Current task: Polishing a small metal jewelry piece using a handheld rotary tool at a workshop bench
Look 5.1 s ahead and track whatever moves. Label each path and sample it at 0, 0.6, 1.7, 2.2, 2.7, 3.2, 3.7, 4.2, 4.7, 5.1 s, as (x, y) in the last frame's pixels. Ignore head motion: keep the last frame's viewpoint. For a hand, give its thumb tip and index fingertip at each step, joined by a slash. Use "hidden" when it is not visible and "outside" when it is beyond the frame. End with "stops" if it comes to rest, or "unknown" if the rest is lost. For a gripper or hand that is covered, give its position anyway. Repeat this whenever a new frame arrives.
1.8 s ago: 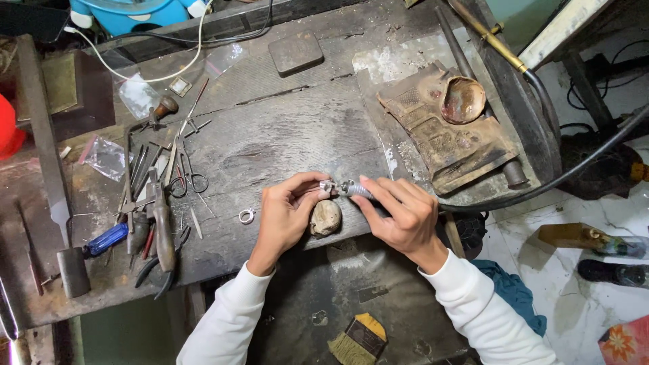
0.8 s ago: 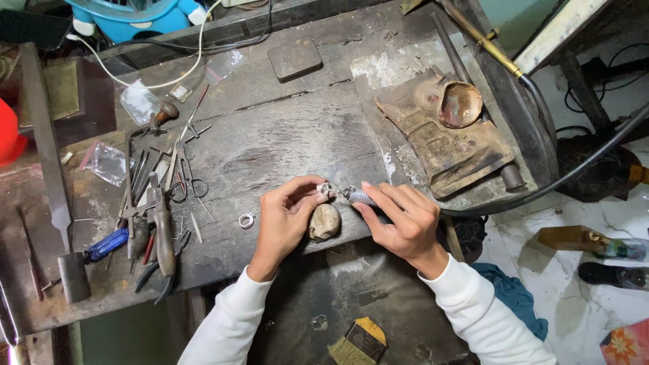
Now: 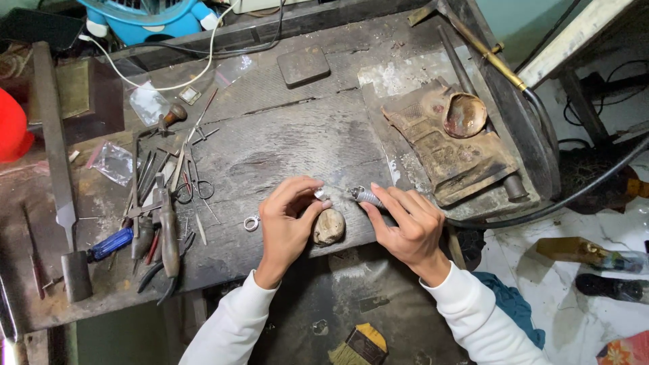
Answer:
small silver jewelry piece: (320, 195) (326, 194) (334, 197) stops
left hand: (330, 199)/(320, 180) (332, 202)/(327, 186) (334, 201)/(339, 188) stops

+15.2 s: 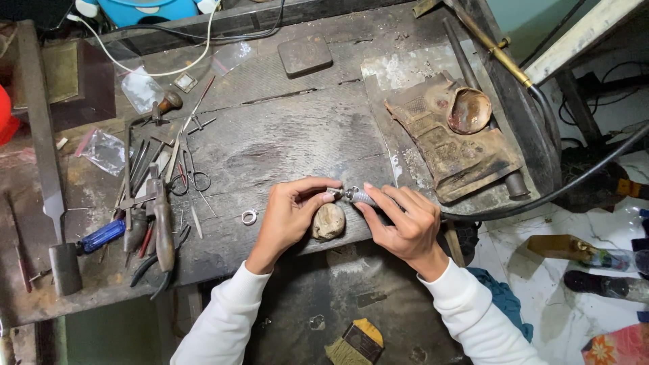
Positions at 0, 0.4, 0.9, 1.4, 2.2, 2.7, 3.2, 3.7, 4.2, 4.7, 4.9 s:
left hand: (333, 195)/(340, 183) (333, 195)/(339, 184) (333, 195)/(339, 183) (333, 195)/(340, 182) (333, 194)/(340, 181) (333, 196)/(339, 182) (333, 195)/(339, 184) (333, 195)/(339, 184) (328, 193)/(332, 172) (337, 194)/(337, 179) (337, 196)/(338, 181)

